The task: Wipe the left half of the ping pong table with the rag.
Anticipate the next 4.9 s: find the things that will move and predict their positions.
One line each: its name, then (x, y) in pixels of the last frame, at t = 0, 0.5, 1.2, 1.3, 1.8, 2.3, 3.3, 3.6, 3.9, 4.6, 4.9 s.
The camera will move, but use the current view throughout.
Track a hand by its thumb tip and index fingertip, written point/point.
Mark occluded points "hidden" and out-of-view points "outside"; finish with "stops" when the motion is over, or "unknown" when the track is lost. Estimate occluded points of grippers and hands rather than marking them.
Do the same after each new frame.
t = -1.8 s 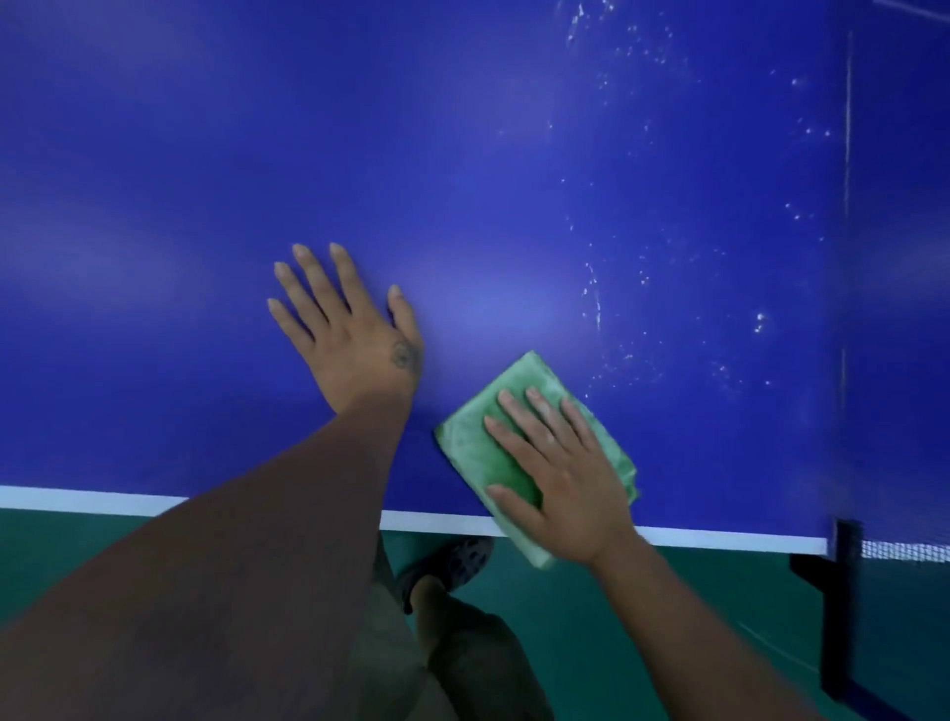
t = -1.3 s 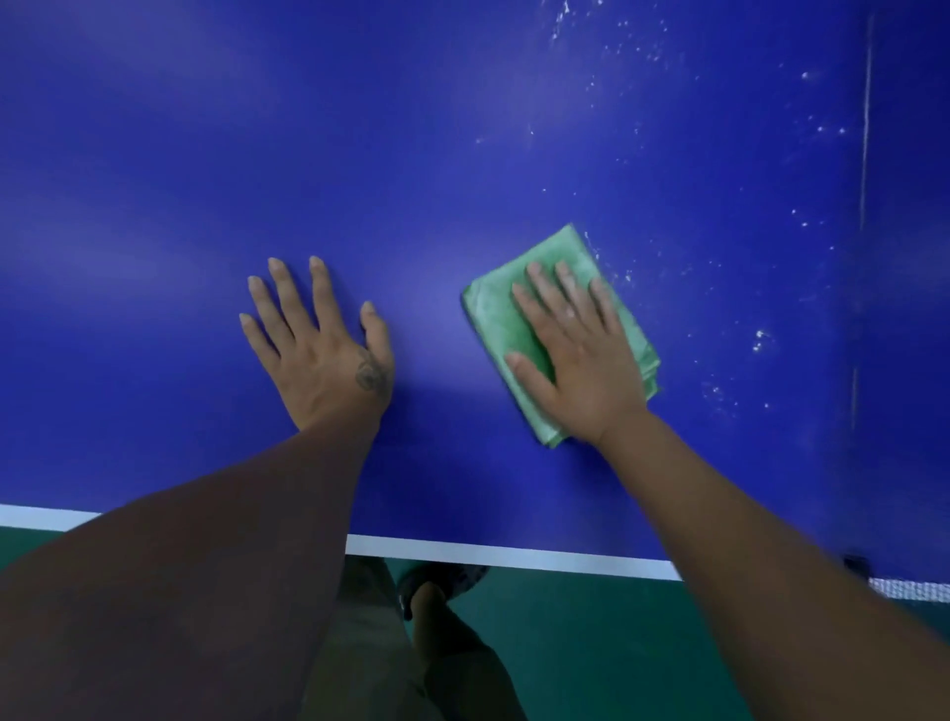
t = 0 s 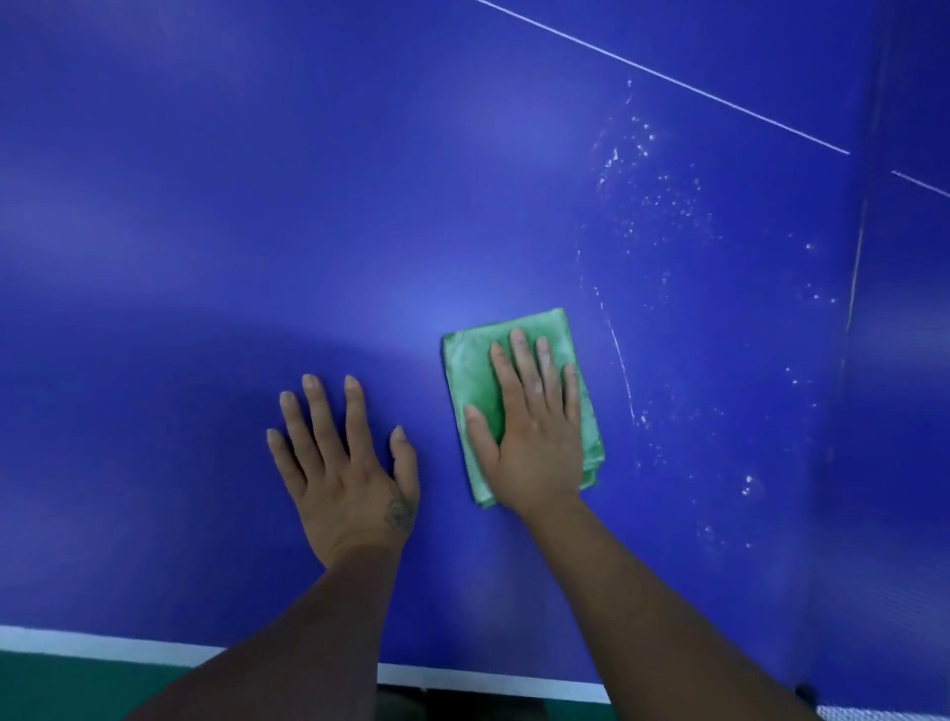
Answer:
green folded rag: (522, 406) (506, 250) (550, 288) (545, 269) (557, 114) (592, 130) (622, 201) (625, 220) (564, 270) (571, 400) (628, 353)
left hand: (387, 430)/(333, 381) (385, 433)/(334, 384) (428, 155)/(387, 98) (427, 159)/(389, 103) (423, 163)/(388, 108) (426, 161)/(389, 106) (442, 181)/(406, 122) (433, 291)/(416, 224) (434, 289)/(418, 222) (424, 282)/(415, 222) (432, 281)/(420, 219)
right hand: (478, 397)/(511, 340) (461, 230)/(503, 179) (530, 290)/(547, 227) (522, 263)/(541, 202) (540, 90)/(577, 46) (577, 101)/(627, 72) (604, 183)/(651, 138) (604, 199)/(658, 165) (539, 261)/(587, 211) (542, 400)/(579, 339) (601, 354)/(633, 294)

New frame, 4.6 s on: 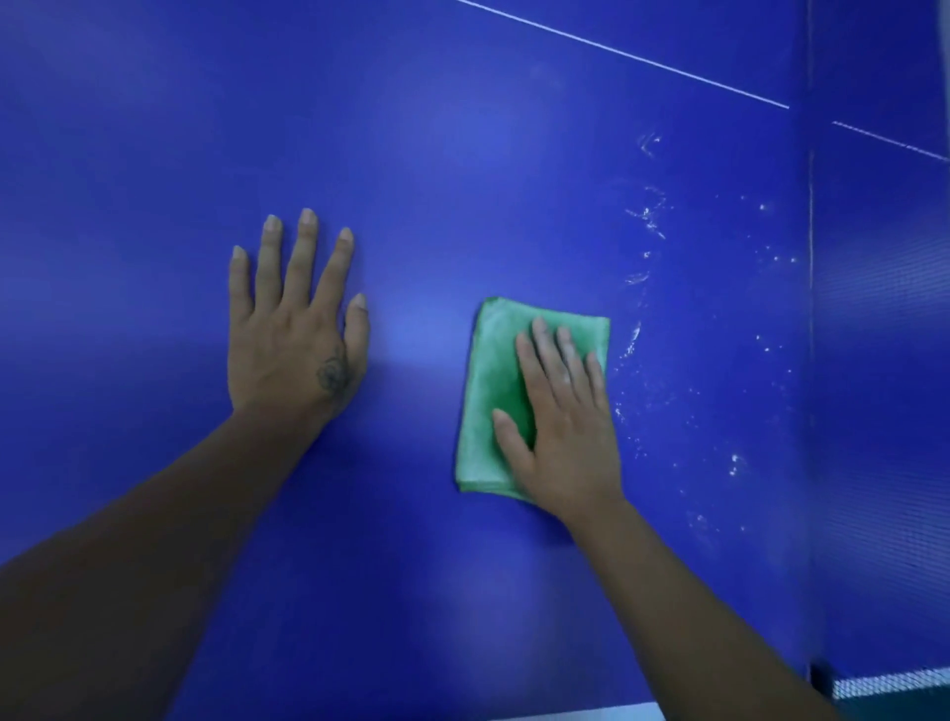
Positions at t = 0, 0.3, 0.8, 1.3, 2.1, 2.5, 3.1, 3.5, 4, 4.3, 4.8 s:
green folded rag: (534, 401) (589, 342) (626, 269) (593, 252) (638, 176) (692, 164) (700, 122) (747, 213) (758, 141) (769, 220) (732, 149)
left hand: (351, 293)/(330, 226) (360, 290)/(336, 222) (444, 243)/(400, 179) (460, 229)/(420, 164) (462, 228)/(421, 166) (471, 230)/(425, 167) (564, 231)/(522, 172) stops
right hand: (503, 405)/(534, 334) (561, 346)/(586, 277) (601, 265)/(639, 201) (583, 286)/(572, 197) (618, 204)/(627, 141) (672, 178)/(692, 129) (683, 133)/(702, 84) (730, 219)/(764, 184) (740, 142)/(770, 110) (754, 222)/(791, 197) (711, 148)/(753, 128)

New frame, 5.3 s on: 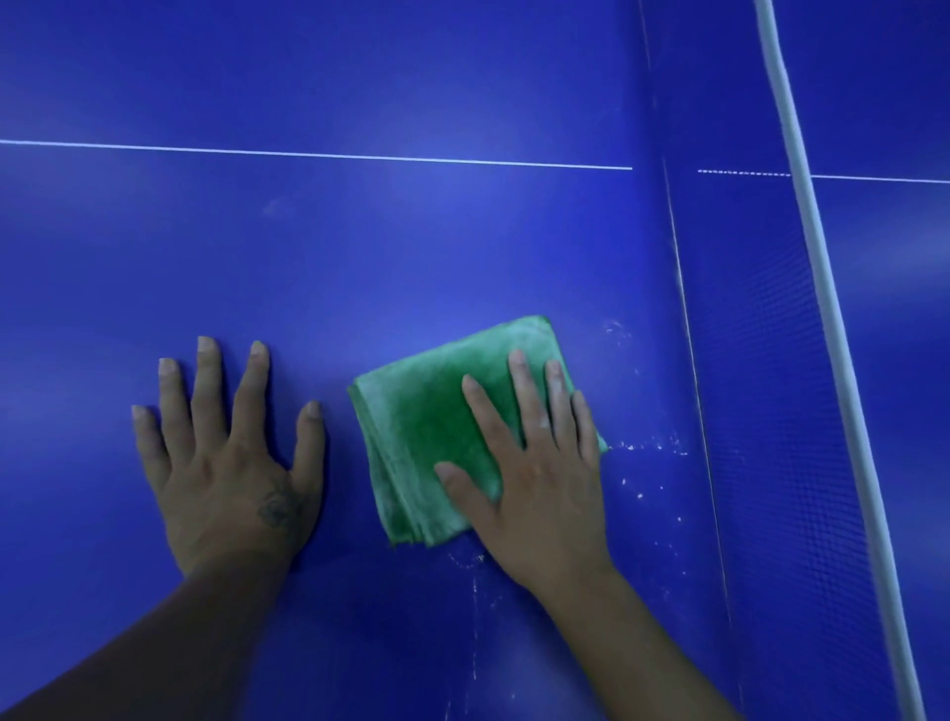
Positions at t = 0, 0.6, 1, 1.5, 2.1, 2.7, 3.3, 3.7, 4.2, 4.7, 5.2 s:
green folded rag: (473, 430) (579, 289) (604, 438) (467, 384) (447, 288) (423, 331) (352, 313) (415, 446) (599, 376) (632, 457) (622, 576)
left hand: (302, 408)/(239, 348) (306, 408)/(241, 348) (306, 408)/(242, 349) (291, 414)/(239, 353) (285, 595)/(244, 525) (283, 590)/(247, 521) (284, 592)/(253, 520) (277, 595)/(252, 523) (271, 596)/(245, 526) stops
right hand: (450, 457)/(479, 379) (549, 303)/(593, 246) (574, 453)/(625, 396) (439, 413)/(466, 340) (413, 313)/(448, 241) (380, 347)/(369, 275) (278, 350)/(282, 272) (356, 501)/(335, 419) (532, 379)/(566, 310) (565, 429)/(617, 373) (553, 560)/(601, 493)

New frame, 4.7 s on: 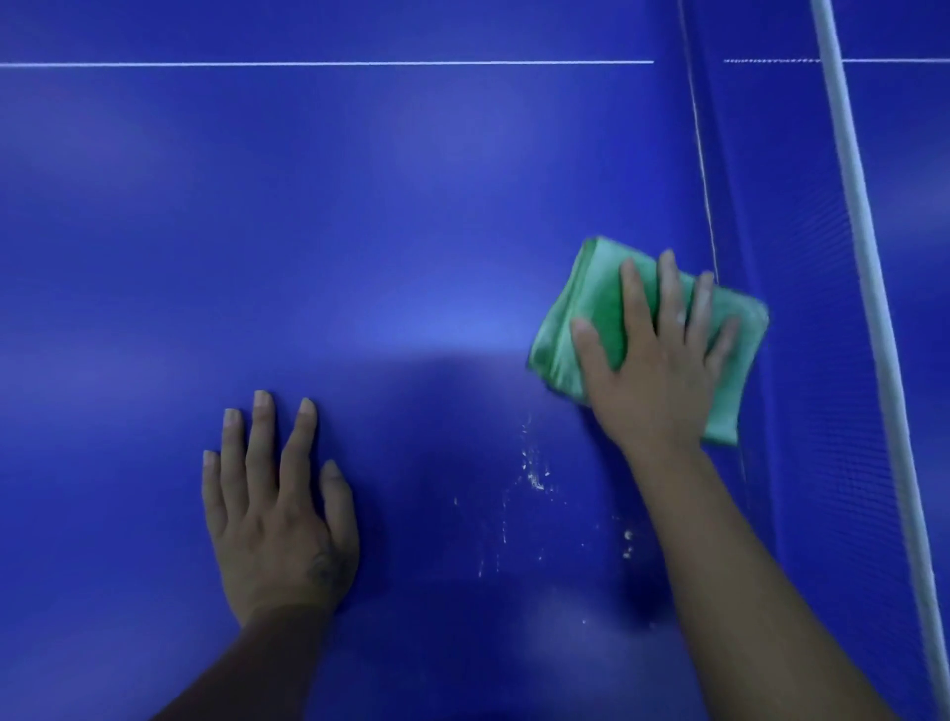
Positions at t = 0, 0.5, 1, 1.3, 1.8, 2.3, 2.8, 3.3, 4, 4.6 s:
green folded rag: (650, 342) (640, 450) (525, 341) (510, 537) (599, 348) (617, 556) (624, 667) (564, 530) (520, 717) outside
left hand: (317, 466)/(289, 406) (315, 465)/(287, 405) (316, 464)/(288, 406) (317, 463)/(289, 405) (316, 469)/(288, 410) (317, 475)/(286, 416) (307, 582)/(278, 508) (289, 705)/(260, 635) (277, 708)/(257, 642) (274, 707)/(255, 641)
right hand: (584, 317)/(635, 265) (574, 438)/(620, 381) (453, 347)/(487, 276) (445, 577)/(440, 493) (557, 340)/(595, 263) (572, 550)/(620, 471) (596, 654)/(670, 599) (522, 512)/(599, 454) outside/(488, 629) outside

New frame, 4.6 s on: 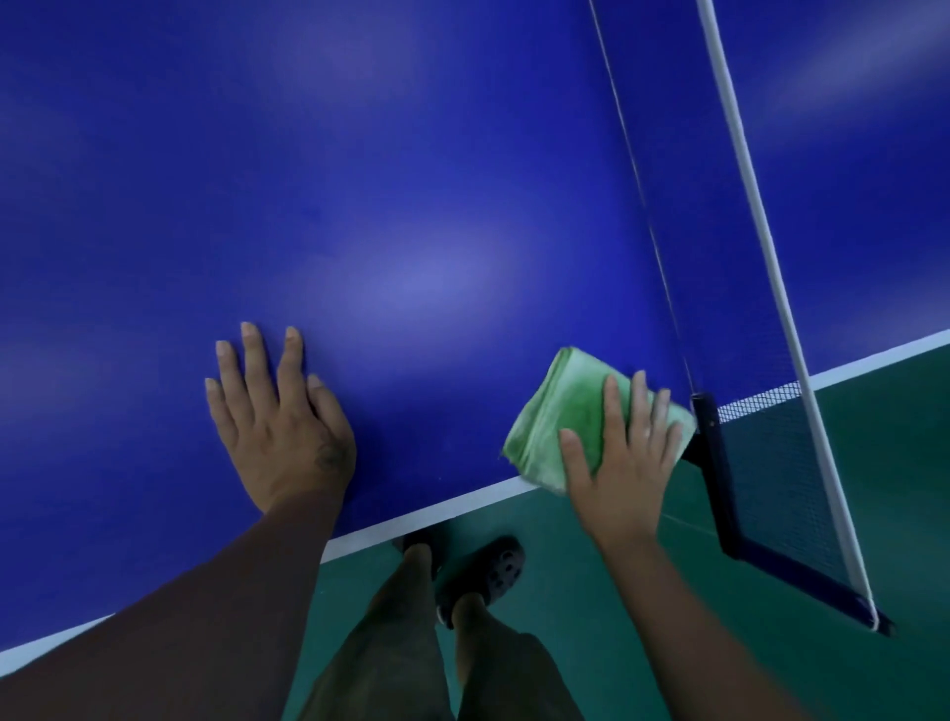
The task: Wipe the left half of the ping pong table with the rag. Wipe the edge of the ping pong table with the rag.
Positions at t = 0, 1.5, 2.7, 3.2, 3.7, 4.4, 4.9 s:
green folded rag: (597, 428) (529, 478) (524, 470) outside outside outside outside
left hand: (300, 379)/(271, 330) (307, 383)/(278, 333) (314, 392)/(283, 342) (411, 545)/(425, 490) outside outside outside
right hand: (573, 424)/(618, 378) (491, 486)/(510, 418) (552, 524)/(563, 521) outside outside outside outside

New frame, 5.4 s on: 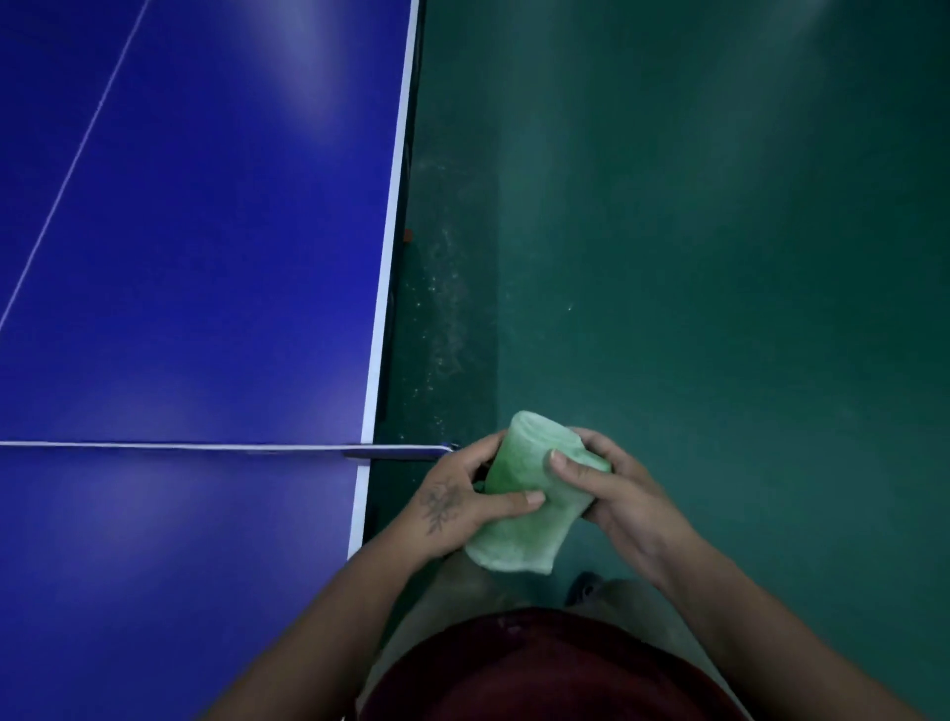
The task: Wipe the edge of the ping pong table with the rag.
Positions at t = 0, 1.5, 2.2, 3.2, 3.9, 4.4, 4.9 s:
green folded rag: (534, 492) (389, 373) (379, 383) (388, 264) (372, 382) (383, 297) (384, 295)
left hand: (544, 494)/(538, 435) (315, 338)/(296, 323) (314, 338)/(296, 322) (306, 341)/(298, 323) (305, 343)/(297, 324) (312, 333)/(295, 313) (323, 216)/(294, 206)
right hand: (548, 463)/(545, 439) (372, 387)/(386, 375) (373, 365)/(414, 368) (376, 247)/(398, 267) (358, 363)/(391, 367) (368, 284)/(391, 290) (371, 274)/(400, 293)

